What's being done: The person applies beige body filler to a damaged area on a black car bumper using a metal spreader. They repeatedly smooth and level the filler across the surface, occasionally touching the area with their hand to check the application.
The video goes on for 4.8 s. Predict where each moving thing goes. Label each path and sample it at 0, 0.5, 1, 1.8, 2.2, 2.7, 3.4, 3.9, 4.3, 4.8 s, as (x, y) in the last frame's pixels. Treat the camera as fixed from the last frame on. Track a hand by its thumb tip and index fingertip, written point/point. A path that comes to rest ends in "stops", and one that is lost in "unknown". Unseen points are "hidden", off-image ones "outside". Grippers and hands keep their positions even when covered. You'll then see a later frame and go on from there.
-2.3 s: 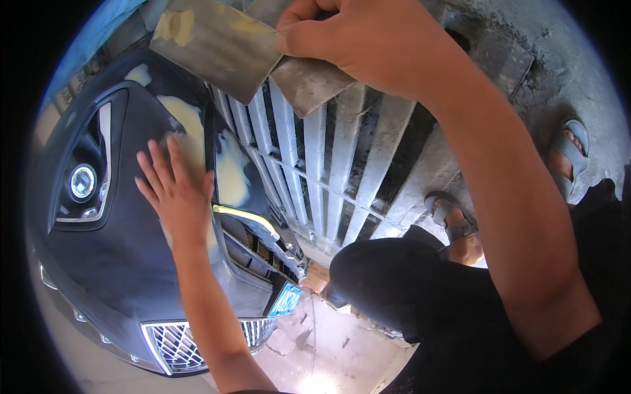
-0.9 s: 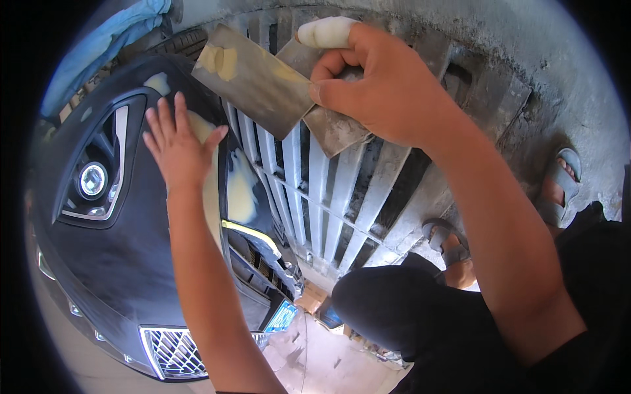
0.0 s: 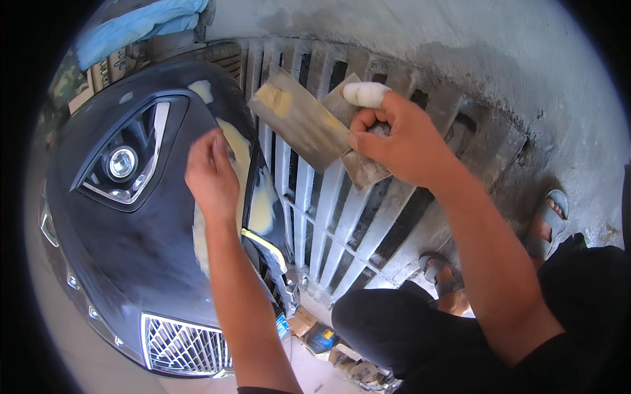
metal palette blade with beige filler: (301, 120) (283, 183) (280, 209) (276, 181) (264, 178) (277, 173) (350, 220) (381, 250) (381, 238) (378, 232)
plain metal spreader: (359, 133) (338, 178) (313, 184) (314, 180) (264, 191) (250, 187) (274, 119) (269, 144) (274, 144) (263, 135)
left hand: (225, 140)/(220, 134) (292, 211)/(283, 196) (290, 228)/(278, 214) (294, 206)/(284, 196) (284, 201)/(275, 191) (299, 204)/(288, 191) (344, 241)/(342, 236) (374, 267)/(373, 264) (373, 255)/(373, 251) (370, 251)/(369, 246)
right hand: (356, 140)/(351, 100) (337, 192)/(321, 153) (337, 191)/(298, 141) (355, 216)/(292, 185) (330, 226)/(247, 205) (328, 224)/(251, 226) (309, 131)/(286, 138) (290, 161)/(269, 168) (295, 163)/(279, 167) (289, 147)/(269, 159)

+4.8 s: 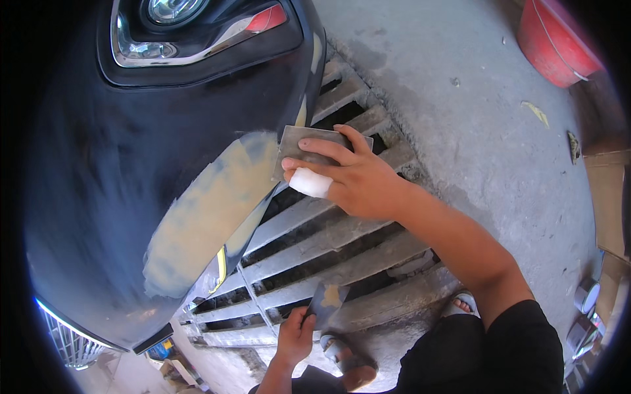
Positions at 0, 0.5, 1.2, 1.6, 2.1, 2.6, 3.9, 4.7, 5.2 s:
metal palette blade with beige filler: (327, 303) (327, 303) (330, 300) (330, 300) (332, 299) (333, 299) (328, 300) (271, 310) (284, 313)
plain metal spreader: (319, 156) (319, 143) (333, 136) (332, 138) (334, 152) (336, 166) (281, 195) (342, 258) (291, 171)
left hand: (312, 317)/(311, 312) (313, 316)/(311, 311) (315, 314)/(314, 307) (315, 314)/(314, 307) (317, 312)/(315, 305) (317, 313)/(315, 305) (313, 315)/(312, 308) (277, 331)/(258, 314) (291, 335)/(277, 322)
right hand: (332, 190)/(306, 184) (331, 175)/(300, 167) (339, 164)/(307, 155) (335, 171)/(305, 163) (336, 186)/(308, 180) (335, 200)/(312, 192) (289, 238)/(268, 227) (359, 279)/(331, 266) (297, 209)/(268, 202)

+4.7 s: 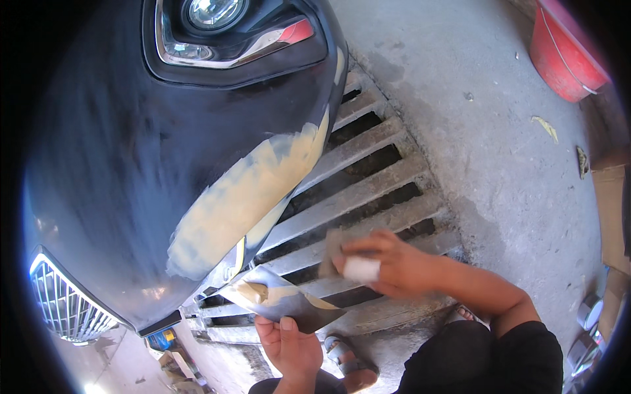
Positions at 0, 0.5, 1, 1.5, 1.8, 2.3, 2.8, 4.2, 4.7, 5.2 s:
metal palette blade with beige filler: (282, 299) (294, 305) (298, 303) (305, 302) (306, 302) (302, 292) (296, 281) (121, 270) stops
plain metal spreader: (353, 256) (312, 172) (333, 164) (348, 172) (334, 149) (354, 155) (365, 186) (337, 171) (333, 174) (336, 163)
left hand: (286, 320)/(270, 303) (298, 326)/(286, 314) (301, 324)/(290, 310) (308, 322)/(297, 309) (308, 322)/(297, 310) unknown
right hand: (367, 277)/(342, 263) (315, 208)/(288, 199) (334, 201)/(308, 191) (350, 199)/(326, 192) (343, 182)/(316, 172) (358, 181)/(332, 171) (380, 217)/(358, 189) (334, 200)/(316, 192) (334, 204)/(319, 197) (335, 194)/(318, 187)

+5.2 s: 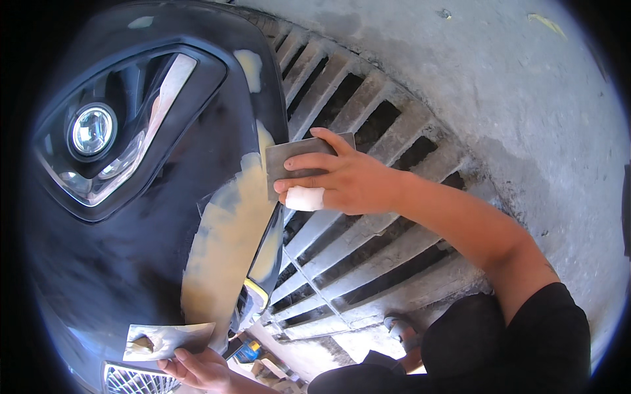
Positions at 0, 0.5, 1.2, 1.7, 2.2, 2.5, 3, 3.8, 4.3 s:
plain metal spreader: (311, 166) (306, 151) (318, 136) (308, 128) (298, 133) (304, 134) (296, 147) (306, 148) (303, 127)
left hand: (174, 352)/(155, 340) (175, 353)/(155, 341) (177, 355)/(160, 344) (182, 355)/(162, 346) (188, 354)/(164, 347) stops
right hand: (325, 198)/(299, 203) (324, 179)/(297, 187) (329, 163)/(301, 170) (322, 162)/(297, 167) (306, 171)/(282, 172) (307, 173)/(296, 172) (304, 184)/(287, 185) (315, 189)/(298, 186) (316, 162)/(294, 167)

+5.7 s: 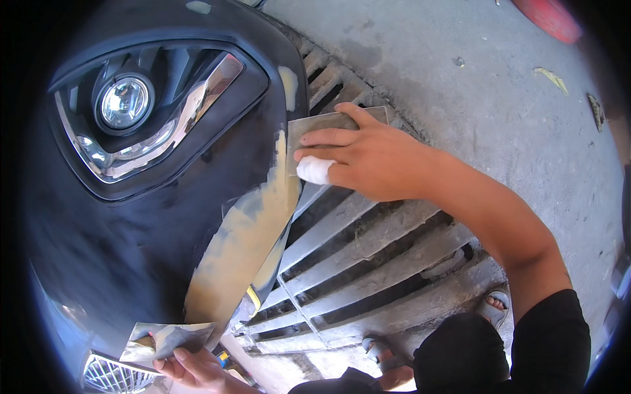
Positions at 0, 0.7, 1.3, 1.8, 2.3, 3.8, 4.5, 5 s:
metal palette blade with beige filler: (168, 343) (168, 340) (164, 343) (164, 345) (163, 347) (212, 307) (258, 333) (276, 297)
plain metal spreader: (336, 143) (330, 176) (325, 159) (323, 150) (312, 148) (345, 166) (318, 138) (349, 293)
left hand: (173, 351)/(152, 340) (178, 354)/(155, 343) (170, 352)/(150, 341) (169, 355)/(149, 347) (167, 356)/(147, 348) (221, 334)/(200, 316) (265, 351)/(246, 336) (284, 319)/(263, 303)
right hand: (336, 171)/(305, 171) (329, 213)/(314, 208) (336, 183)/(309, 185) (339, 177)/(311, 176) (329, 178)/(300, 166) (351, 195)/(344, 171) (326, 174)/(316, 157) (370, 303)/(340, 290)

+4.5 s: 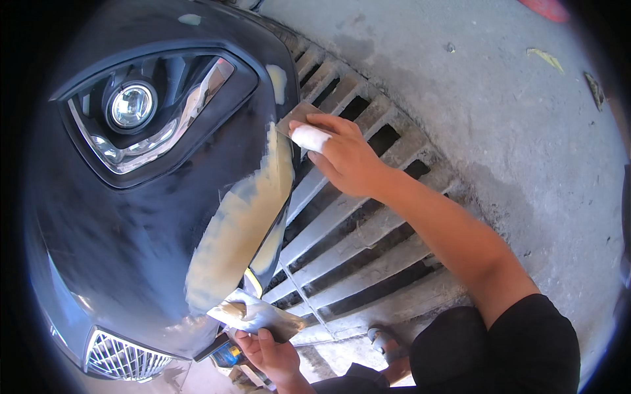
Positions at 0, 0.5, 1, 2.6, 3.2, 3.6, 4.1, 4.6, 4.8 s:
metal palette blade with beige filler: (256, 315) (272, 279) (284, 303) (301, 301) (286, 286) (285, 294) (280, 280) (278, 272) (234, 296)
plain metal spreader: (308, 128) (340, 274) (312, 184) (313, 130) (321, 159) (325, 172) (348, 199) (355, 252) (356, 203)
left hand: (262, 333)/(245, 318) (280, 301)/(260, 286) (291, 319)/(267, 304) (305, 318)/(288, 305) (290, 306)/(270, 290) (289, 312)/(271, 297) (290, 299)/(270, 288) (288, 295)/(268, 289) (240, 315)/(218, 310)
right hand: (318, 162)/(306, 145) (361, 285)/(330, 270) (323, 214)/(308, 213) (323, 157)/(312, 134) (329, 188)/(317, 172) (334, 195)/(304, 191) (365, 229)/(338, 222) (368, 272)/(343, 268) (366, 232)/(345, 215)

